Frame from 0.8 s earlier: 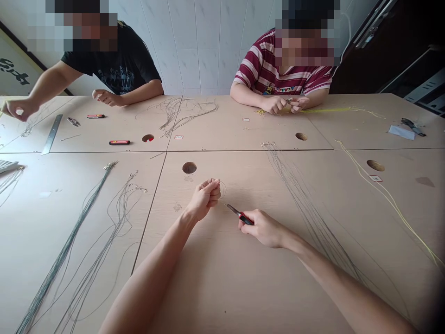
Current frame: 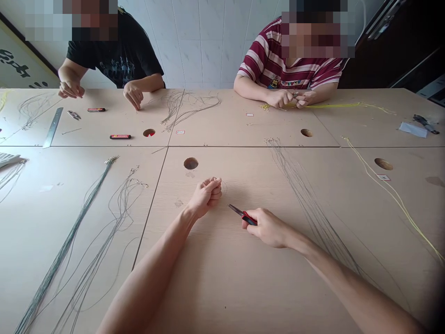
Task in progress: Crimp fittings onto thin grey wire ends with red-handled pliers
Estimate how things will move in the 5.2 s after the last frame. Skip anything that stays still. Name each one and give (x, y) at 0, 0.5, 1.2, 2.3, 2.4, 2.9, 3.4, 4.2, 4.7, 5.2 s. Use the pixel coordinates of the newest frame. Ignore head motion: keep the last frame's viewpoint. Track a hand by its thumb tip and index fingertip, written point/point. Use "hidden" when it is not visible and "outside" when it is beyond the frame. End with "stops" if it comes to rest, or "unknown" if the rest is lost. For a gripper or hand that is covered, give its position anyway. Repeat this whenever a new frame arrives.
red-handled pliers: (246, 217) (247, 218) (247, 217) (243, 190) (240, 188) (241, 189) (270, 202) hidden hidden hidden
thin grey wire: (225, 186) (225, 186) (224, 187) (220, 168) (220, 168) (224, 165) (226, 189) (262, 212) hidden hidden
left hand: (226, 179)/(212, 188) (225, 180)/(211, 188) (224, 179)/(210, 187) (202, 152)/(196, 164) (202, 153)/(196, 164) (212, 153)/(208, 166) (189, 159)/(188, 173) (152, 208)/(152, 219) (142, 187)/(141, 187) (210, 202)/(215, 191)
right hand: (248, 229)/(247, 229) (248, 230)/(247, 229) (248, 230)/(247, 229) (230, 191)/(230, 195) (225, 190)/(227, 195) (226, 192)/(233, 200) (257, 205)/(264, 215) unknown

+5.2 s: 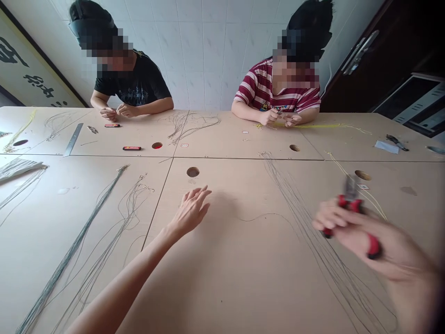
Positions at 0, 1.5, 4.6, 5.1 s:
thin grey wire: hidden (240, 219) (285, 210) hidden
left hand: (209, 204)/(214, 195) (231, 201)/(230, 212) (256, 149)/(253, 147) (255, 145)/(252, 143)

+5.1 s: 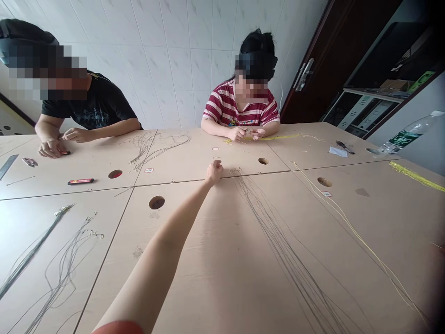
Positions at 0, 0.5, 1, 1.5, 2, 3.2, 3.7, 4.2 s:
red-handled pliers: hidden (291, 278) (186, 283) (185, 292) (185, 290) (183, 290) (185, 280) (170, 282)
thin grey wire: hidden hidden hidden hidden (33, 325) (45, 315) (42, 302) (41, 320)
left hand: (226, 165)/(223, 162) (188, 269)/(199, 268) outside (94, 250)/(97, 252) (72, 232)/(73, 233) (85, 228)/(87, 228) (113, 240)/(117, 237) (154, 264)/(148, 268)

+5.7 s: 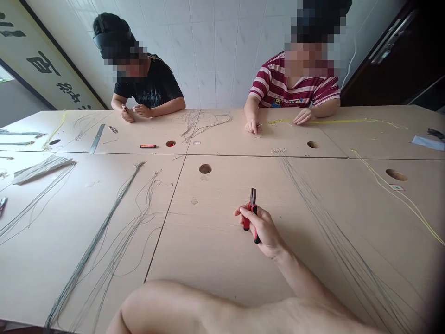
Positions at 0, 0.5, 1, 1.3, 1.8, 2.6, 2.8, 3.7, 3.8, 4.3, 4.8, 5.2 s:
red-handled pliers: (252, 211) (254, 212) (267, 209) (265, 209) (265, 209) (263, 209) (262, 209) (267, 181) (263, 181) (267, 183) (276, 182) (278, 183)
thin grey wire: (174, 214) (180, 214) (154, 216) (163, 213) (163, 213) (170, 213) (170, 213) (158, 212) (157, 212) (158, 214) (161, 215) (161, 215)
right hand: (241, 208)/(240, 213) (243, 209)/(239, 216) (252, 206)/(252, 212) (253, 206)/(252, 213) (252, 207)/(252, 214) (250, 210)/(250, 218) (250, 210)/(249, 218) (253, 184)/(254, 191) (250, 184)/(251, 191) (251, 183)/(254, 192) (260, 177)/(260, 185) (263, 178)/(261, 182)

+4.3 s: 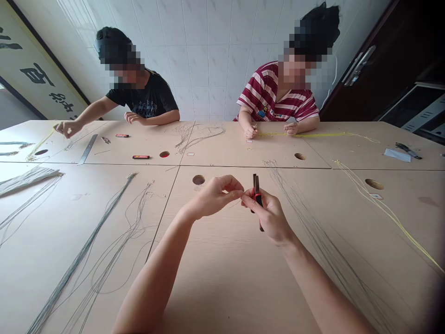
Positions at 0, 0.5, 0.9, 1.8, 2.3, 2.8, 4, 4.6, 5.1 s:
red-handled pliers: (257, 195) (266, 194) (268, 194) (269, 197) (268, 199) (264, 203) (261, 204) (259, 206) (258, 206)
left hand: (244, 192)/(243, 194) (252, 194)/(246, 200) (244, 186)/(240, 193) (245, 192)/(243, 199) (243, 196)/(245, 200) (245, 195)/(243, 200) (240, 193)/(237, 199) (243, 197)/(239, 203) (243, 197)/(239, 203)
right hand: (243, 194)/(246, 203) (251, 189)/(251, 197) (253, 190)/(252, 193) (255, 195)/(253, 205) (251, 197)/(253, 204) (252, 200)/(254, 204) (252, 202)/(255, 209) (252, 206)/(254, 211) (253, 206)/(255, 212)

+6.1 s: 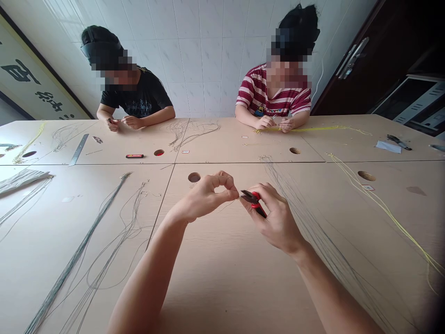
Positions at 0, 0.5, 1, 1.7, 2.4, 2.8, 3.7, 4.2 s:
red-handled pliers: (254, 201) (254, 200) (256, 199) (257, 199) (257, 198) (260, 196) stops
left hand: (239, 193)/(232, 199) (238, 193)/(234, 198) (241, 193)/(240, 196) (242, 196)/(240, 197) (240, 190)/(237, 196) (241, 188)/(240, 193) (244, 191)/(242, 197) (246, 193)/(243, 198)

